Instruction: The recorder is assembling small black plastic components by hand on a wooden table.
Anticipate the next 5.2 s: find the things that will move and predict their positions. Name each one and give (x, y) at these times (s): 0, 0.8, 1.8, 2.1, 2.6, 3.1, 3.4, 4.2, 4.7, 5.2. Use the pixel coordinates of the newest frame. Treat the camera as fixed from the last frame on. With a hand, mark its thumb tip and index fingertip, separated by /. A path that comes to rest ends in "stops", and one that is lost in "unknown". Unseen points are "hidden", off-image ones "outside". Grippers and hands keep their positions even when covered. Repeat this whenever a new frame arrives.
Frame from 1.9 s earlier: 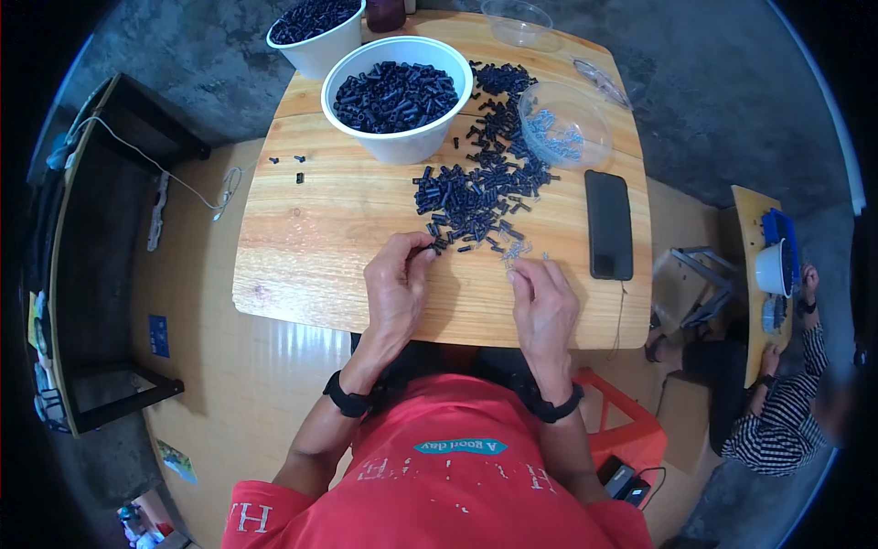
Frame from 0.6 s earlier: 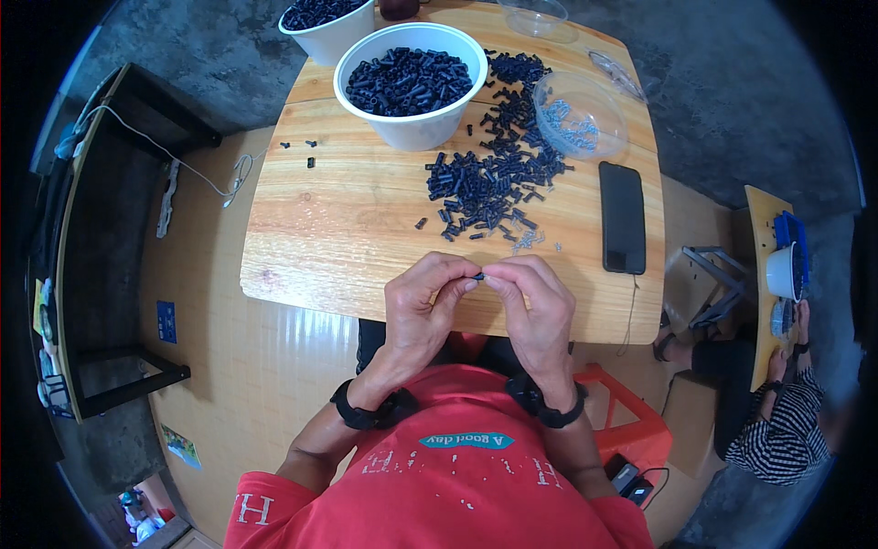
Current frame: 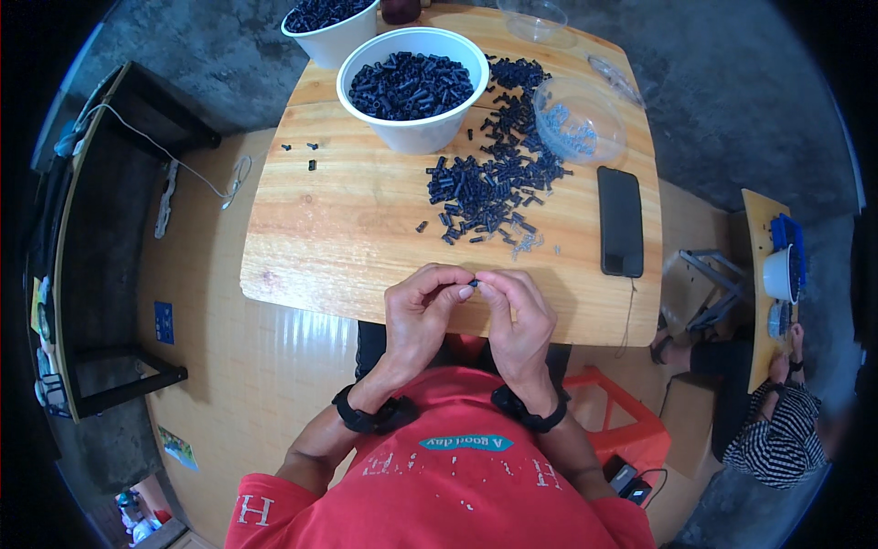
small black plastic sleeve: (473, 283) (412, 260) (430, 261) (467, 262) (475, 275) (472, 286) (474, 291) (480, 299) (477, 305) (478, 321)
small black plastic pin: (476, 240) (476, 240) (491, 256) (497, 263) (487, 273) (479, 286) (477, 292) (487, 300) (483, 307) (483, 323)
tiny metal spring: (477, 283) (416, 257) (434, 260) (470, 261) hidden hidden hidden hidden hidden hidden
left hand: (465, 290)/(469, 279) (413, 271)/(414, 257) (430, 268)/(430, 256) (464, 270)/(466, 257) (468, 280)/(475, 267) (465, 289)/(472, 280) (469, 296)/(475, 289) (472, 310)/(474, 295) (466, 306)/(472, 296) (468, 324)/(475, 316)
right hand: (487, 285)/(487, 276) (472, 275)/(473, 251) (475, 255)/(470, 236) (499, 271)/(496, 257) (494, 281)/(492, 269) (496, 288)/(493, 280) (488, 296)/(486, 288) (496, 299)/(488, 287) (490, 309)/(488, 297) (490, 330)/(490, 320)

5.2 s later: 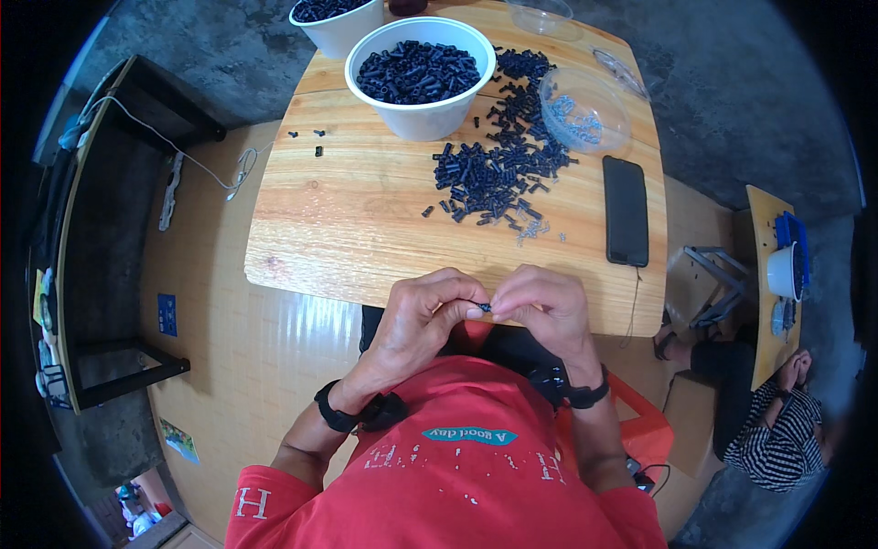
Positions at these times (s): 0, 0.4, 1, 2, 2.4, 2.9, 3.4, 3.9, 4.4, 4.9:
small black plastic sleeve: (483, 306) (488, 306) (492, 330) (655, 321) (695, 316) hidden hidden hidden hidden hidden
small black plastic pin: (488, 307) (496, 309) (496, 330) (656, 321) (695, 316) hidden hidden hidden hidden hidden
left hand: (473, 309)/(480, 301) (474, 308)/(487, 297) (489, 334)/(499, 323) (458, 303)/(465, 297) (385, 286)/(377, 255) (393, 239)/(390, 219) (429, 228)/(430, 220) (461, 241)/(464, 231) (493, 224)/(504, 203) (522, 222)/(531, 205)
right hand: (495, 315)/(495, 305) (495, 312)/(499, 279) (498, 340)/(478, 317) (468, 306)/(468, 289) (693, 327)/(697, 319) (685, 317)/(692, 308) (559, 271)/(561, 261) (521, 255)/(528, 251) (550, 264)/(555, 261) (547, 265)/(551, 261)

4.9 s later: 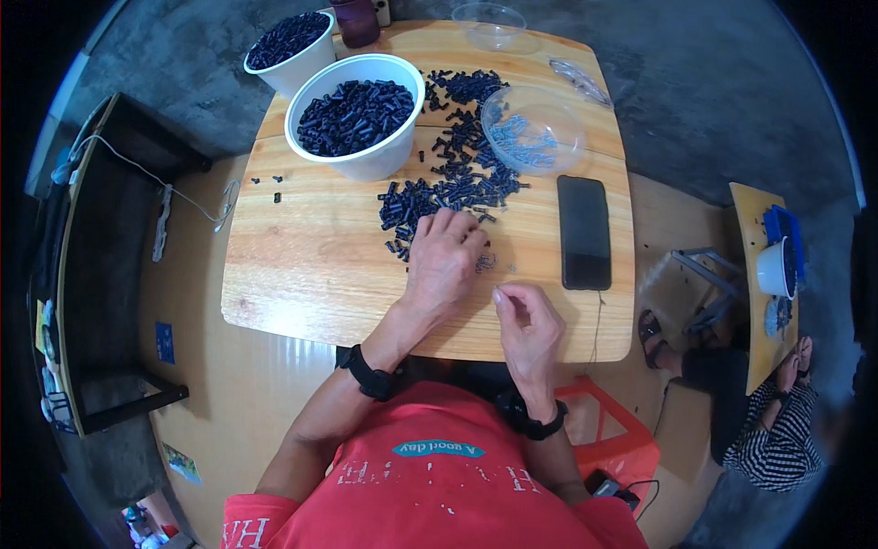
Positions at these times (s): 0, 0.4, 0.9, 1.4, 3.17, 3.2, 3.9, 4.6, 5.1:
small black plastic sleeve: hidden (430, 266) (424, 284) (436, 297) (386, 279) (385, 282) (433, 300) (432, 307) (435, 318)
tiny metal spring: hidden (473, 270) (437, 288) (444, 294) (389, 276) (389, 277) (438, 298) hidden hidden
left hand: (474, 253)/(482, 236) (430, 278)/(430, 257) (421, 296)/(423, 278) (431, 305)/(432, 291) (384, 290)/(385, 279) (385, 291)/(386, 279) (427, 310)/(431, 297) (425, 313)/(430, 302) (420, 319)/(428, 309)
right hand: (501, 296)/(505, 292) (483, 289)/(477, 271) (448, 292)/(448, 283) (448, 299)/(452, 291) (423, 276)/(422, 269) (423, 275)/(422, 269) (451, 309)/(448, 296) (451, 306)/(449, 301) (451, 315)/(449, 314)

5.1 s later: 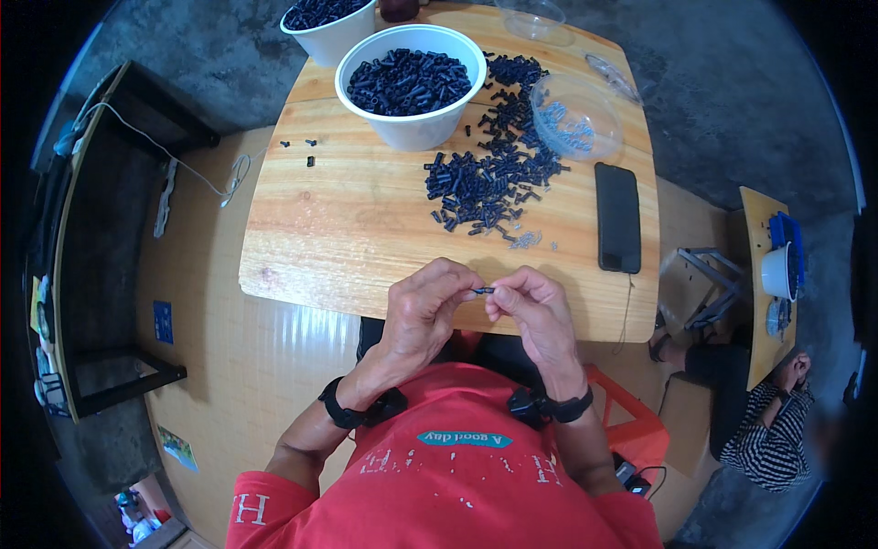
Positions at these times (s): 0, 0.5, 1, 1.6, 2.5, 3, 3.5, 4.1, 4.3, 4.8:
small black plastic sleeve: (480, 291) (479, 287) (477, 293) (476, 287) (480, 307) (487, 310) (597, 315) (661, 316) hidden hidden
small black plastic pin: (490, 290) (488, 288) (484, 295) (483, 287) (484, 307) (491, 310) (598, 315) (661, 316) hidden hidden
left hand: (464, 292)/(476, 281) (465, 293)/(474, 276) (467, 298)/(471, 286) (464, 291)/(470, 278) (470, 317)/(482, 299) (480, 315)/(486, 299) (503, 331)/(517, 318) (422, 228)/(426, 213) (439, 230)/(446, 215) (465, 209)/(470, 195)
right hand: (497, 289)/(494, 288) (495, 291)/(492, 288) (489, 298)/(489, 292) (493, 282)/(496, 297) (491, 301)/(482, 308) (505, 307)/(475, 297) (521, 327)/(500, 315) (658, 332)/(659, 322) (669, 326)/(677, 318) (551, 282)/(553, 265)

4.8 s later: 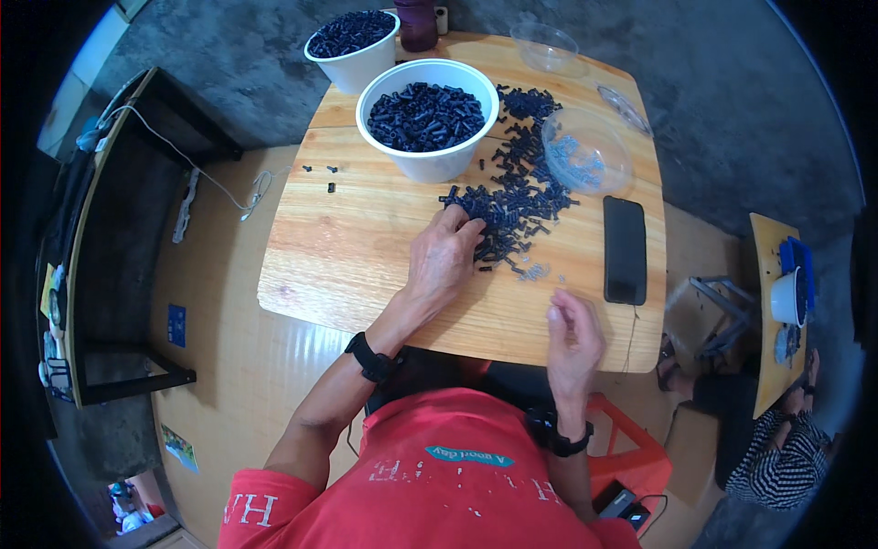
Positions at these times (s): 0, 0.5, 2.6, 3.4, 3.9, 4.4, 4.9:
small black plastic sleeve: hidden (451, 241) (498, 275) (507, 289) (498, 292) (499, 305) (475, 297)
tiny metal spring: hidden hidden (518, 292) (516, 292) (506, 300) (503, 308) (479, 298)
left hand: (476, 239)/(481, 225) (448, 252)/(446, 239) (498, 284)/(495, 267) (503, 299)/(503, 280) (486, 284)/(492, 273) (487, 300)/(490, 293) (487, 332)/(492, 314)
right hand: (556, 311)/(559, 295) (576, 289)/(582, 277) (521, 298)/(529, 293) (523, 295)/(524, 293) (513, 303)/(517, 302) (510, 312)/(516, 309) (499, 327)/(503, 323)

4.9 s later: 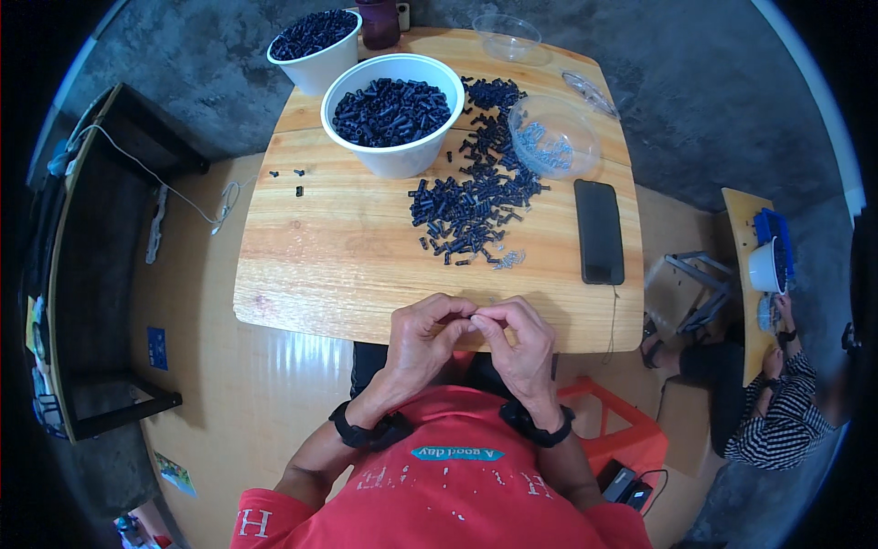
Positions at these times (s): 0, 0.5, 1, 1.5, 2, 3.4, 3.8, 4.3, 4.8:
small black plastic sleeve: (454, 291) (430, 285) (453, 292) (461, 301) (465, 306) (469, 306) (473, 325) (490, 320) (650, 320)
tiny metal spring: (457, 291) (434, 284) (457, 291) hidden hidden hidden hidden hidden hidden
small black plastic pin: hidden (463, 262) (468, 297) (474, 301) (473, 306) (473, 307) (475, 326) (493, 320) (650, 320)
left hand: (468, 325)/(472, 306) (430, 295)/(430, 285) (449, 301)/(451, 288) (455, 309)/(460, 296) (451, 308)/(463, 299) (457, 310)/(463, 300) (464, 327)/(471, 314) (475, 322)/(482, 307) (451, 249)/(453, 238)
right hand: (481, 319)/(484, 314) (470, 274)/(471, 263) (474, 305)/(474, 294) (481, 306)/(479, 297) (481, 303)/(478, 301) (482, 297)/(478, 313) (487, 317)/(466, 323) (510, 316)/(485, 317) (651, 333)/(651, 324)

